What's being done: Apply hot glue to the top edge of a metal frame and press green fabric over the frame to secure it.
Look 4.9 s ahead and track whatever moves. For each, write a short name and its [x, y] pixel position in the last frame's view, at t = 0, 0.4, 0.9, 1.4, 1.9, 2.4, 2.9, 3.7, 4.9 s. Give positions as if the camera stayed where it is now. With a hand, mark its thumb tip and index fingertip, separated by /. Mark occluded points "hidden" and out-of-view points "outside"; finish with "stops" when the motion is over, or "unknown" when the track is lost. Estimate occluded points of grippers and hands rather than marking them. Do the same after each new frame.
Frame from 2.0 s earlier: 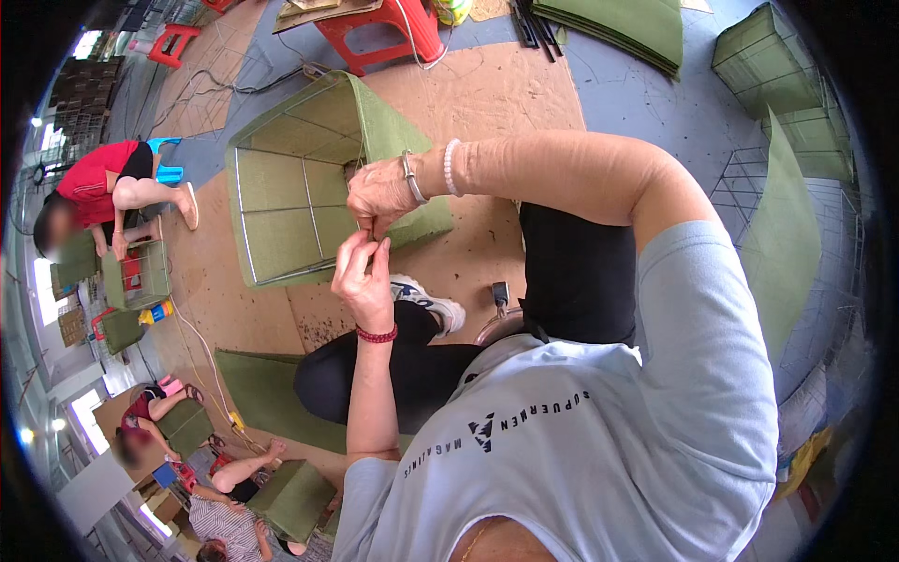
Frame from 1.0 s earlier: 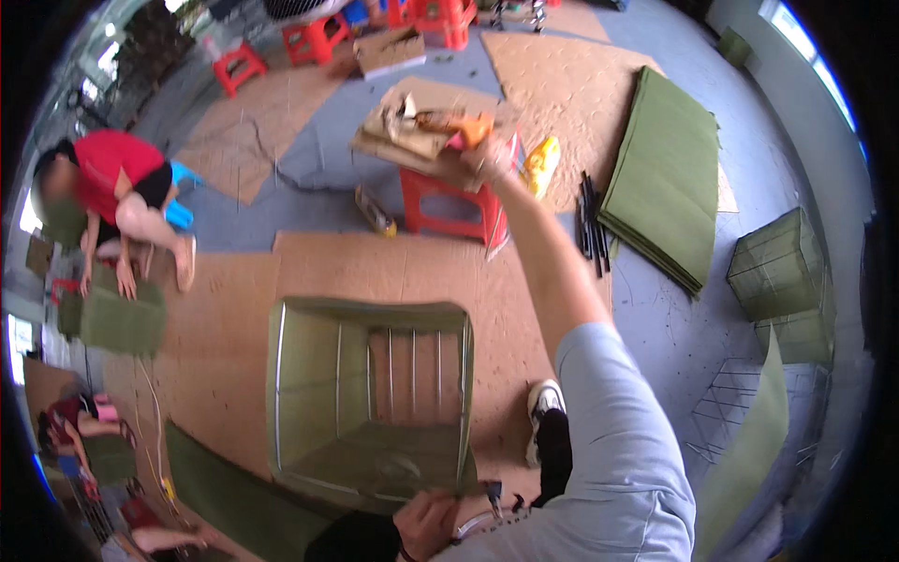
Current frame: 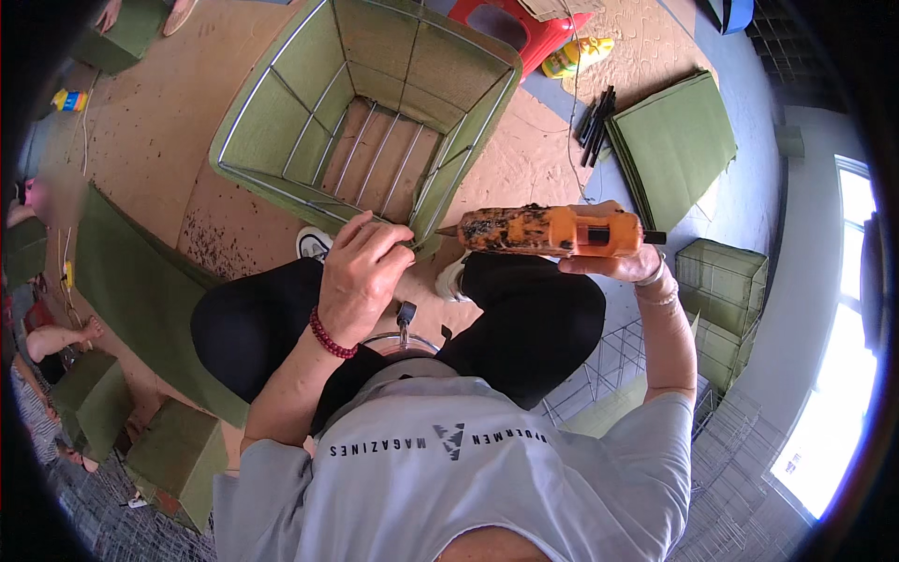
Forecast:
orange hot glue gun: [548, 232] [546, 234] [542, 234] [572, 225] [574, 231] [514, 242] [513, 242] [510, 234] [569, 238]
left hand: [405, 263]/[404, 258] [401, 265]/[406, 257] [426, 277]/[424, 265] [419, 242]/[413, 233] [419, 221]/[415, 223] [396, 231]/[403, 216] [396, 232]/[410, 222] [404, 259]/[401, 223] [416, 255]/[413, 237]
right hand: [561, 271]/[557, 222] [559, 272]/[555, 232] [561, 267]/[552, 231] [580, 267]/[576, 222] [583, 276]/[582, 225] [536, 274]/[522, 227] [536, 274]/[521, 226] [533, 263]/[527, 222] [574, 279]/[576, 227]

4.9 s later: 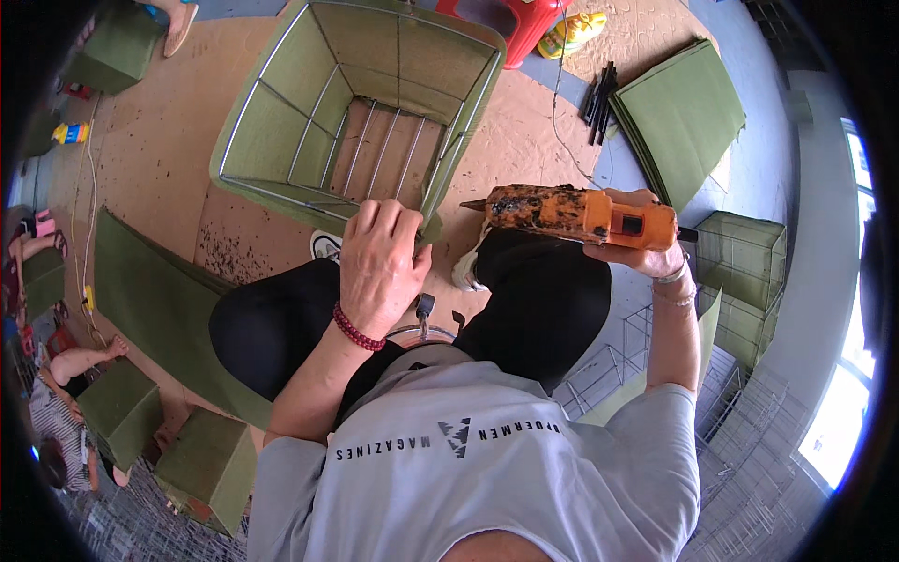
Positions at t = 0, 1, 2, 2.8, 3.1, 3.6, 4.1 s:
orange hot glue gun: [576, 216] [583, 210] [582, 212] [532, 226] [542, 226] [540, 219] [564, 208]
left hand: [422, 246]/[416, 228] [410, 236]/[410, 229] [419, 220]/[413, 219] [392, 264]/[385, 248] [396, 267]/[391, 240] [394, 264]/[386, 237] [389, 265]/[386, 237]
right hand: [585, 259]/[583, 205] [588, 249]/[586, 211] [585, 254]/[584, 217] [556, 253]/[540, 209] [566, 253]/[555, 212] [559, 246]/[552, 207] [581, 241]/[579, 196]

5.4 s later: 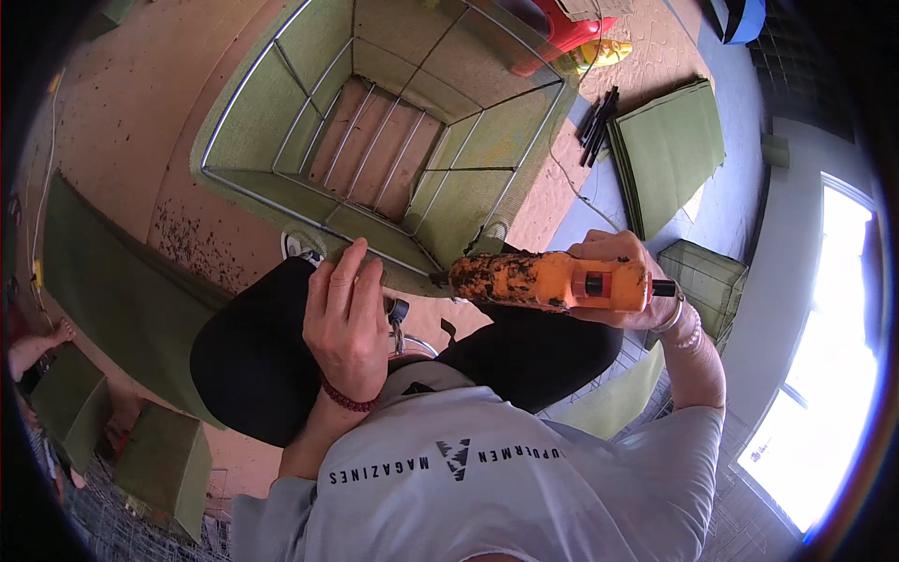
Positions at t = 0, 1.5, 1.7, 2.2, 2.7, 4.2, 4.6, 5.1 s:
orange hot glue gun: [548, 281] [492, 244] [483, 235] [461, 219] [438, 211] [617, 8] stops
wire basket frame covered in green fabric: [382, 138] [377, 133] [375, 133] [376, 131] [374, 135] [378, 131] [388, 133] [388, 117]
left hand: [369, 287]/[373, 261] [353, 277]/[350, 257] [350, 276]/[346, 259] [352, 277]/[347, 261] [350, 279]/[347, 264] [389, 348]/[393, 340] [445, 298]/[454, 284] [449, 282]/[442, 269]
right hand: [569, 314]/[561, 275] [531, 282]/[519, 226] [523, 274]/[515, 216] [509, 263]/[499, 195] [494, 250]/[489, 191] [598, 80]/[595, 80] [484, 296]/[463, 296] [468, 266]/[450, 251]

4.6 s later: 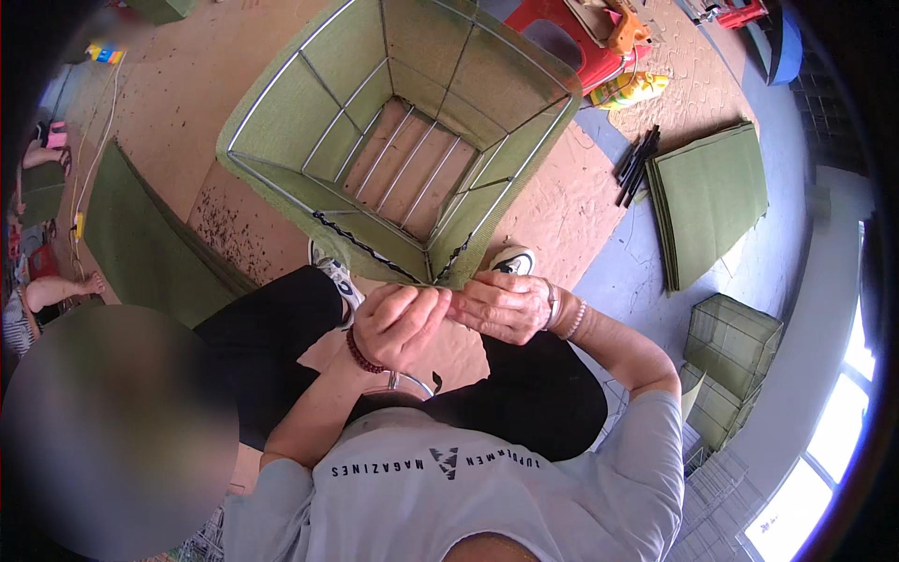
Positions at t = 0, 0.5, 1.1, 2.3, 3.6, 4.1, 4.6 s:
wire basket frame covered in green fabric: [402, 143] [403, 129] [400, 118] [408, 115] [405, 111] stops
left hand: [436, 308]/[445, 294] [442, 292]/[435, 277] [447, 276]/[440, 275] [405, 251]/[396, 241] [388, 222]/[373, 212] [352, 224]/[364, 210] [364, 216]/[362, 219]
right hand: [481, 314]/[457, 310] [466, 280]/[446, 261] [459, 267]/[452, 249] [416, 265]/[437, 263] [385, 247]/[416, 225] [378, 248]/[382, 216] [371, 225]/[385, 220]

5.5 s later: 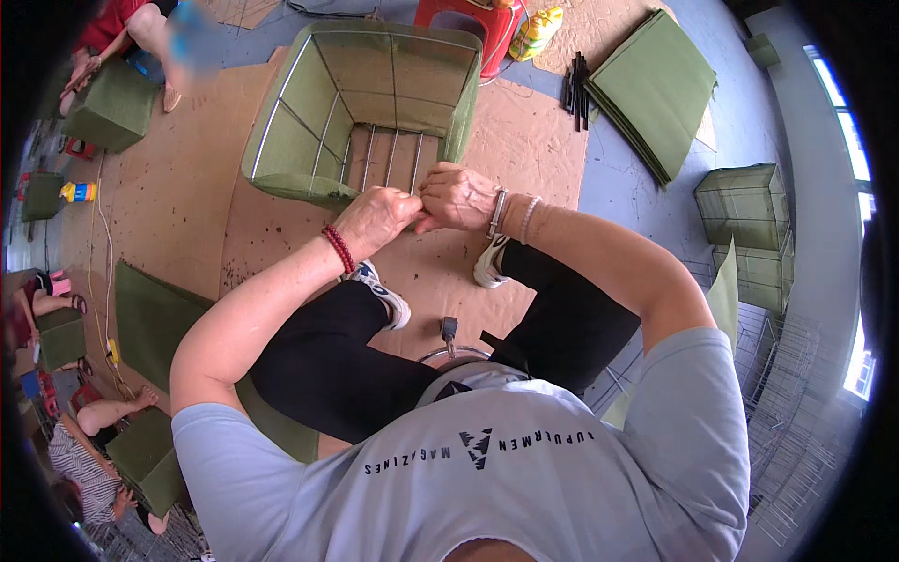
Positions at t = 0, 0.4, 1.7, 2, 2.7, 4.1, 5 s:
left hand: [416, 211]/[409, 211] [416, 203]/[418, 184] [441, 209]/[434, 205] [434, 216]/[427, 209] [438, 208]/[429, 206] [437, 198]/[424, 210] [444, 196]/[432, 207]
right hand: [420, 234]/[434, 208] [427, 215]/[408, 151] [441, 206]/[436, 195] [439, 211]/[431, 207] [434, 208]/[436, 196] [440, 167]/[442, 165] [446, 191]/[432, 180]

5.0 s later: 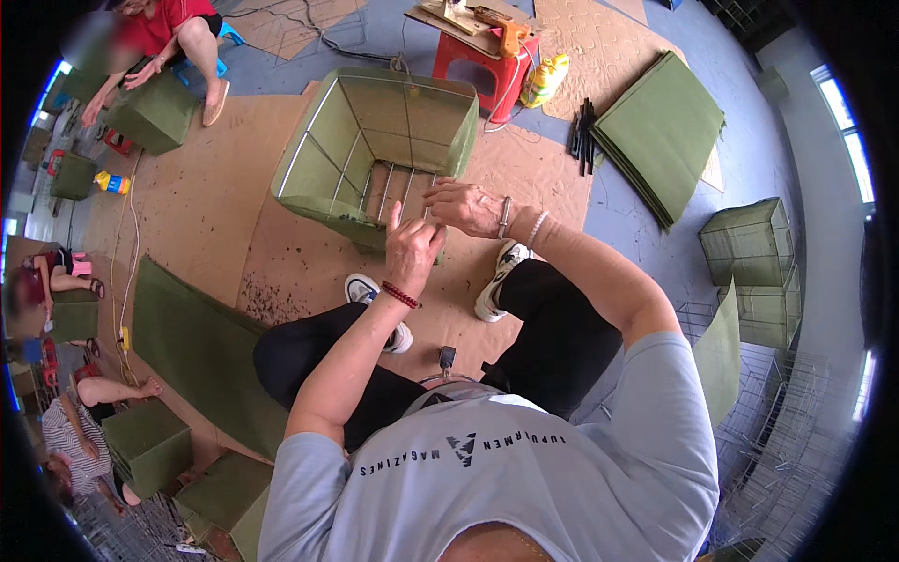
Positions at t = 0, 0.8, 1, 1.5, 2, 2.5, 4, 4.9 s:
wire basket frame covered in green fabric: [377, 155] [400, 142] [411, 137] [406, 145] [425, 164] [429, 161] [409, 137] [387, 149]
left hand: [443, 227]/[432, 237] [420, 191]/[418, 188] [445, 198]/[436, 197] [444, 207]/[435, 204] [459, 219]/[444, 202] [459, 216]/[447, 200] [447, 194]/[434, 199] [443, 201]/[433, 205]
right hand: [445, 224]/[433, 213] [486, 178]/[479, 169] [480, 196]/[472, 188] [535, 140]/[530, 151] [517, 191]/[543, 205] [519, 198]/[536, 209] [494, 160]/[499, 188] [482, 161]/[490, 178]

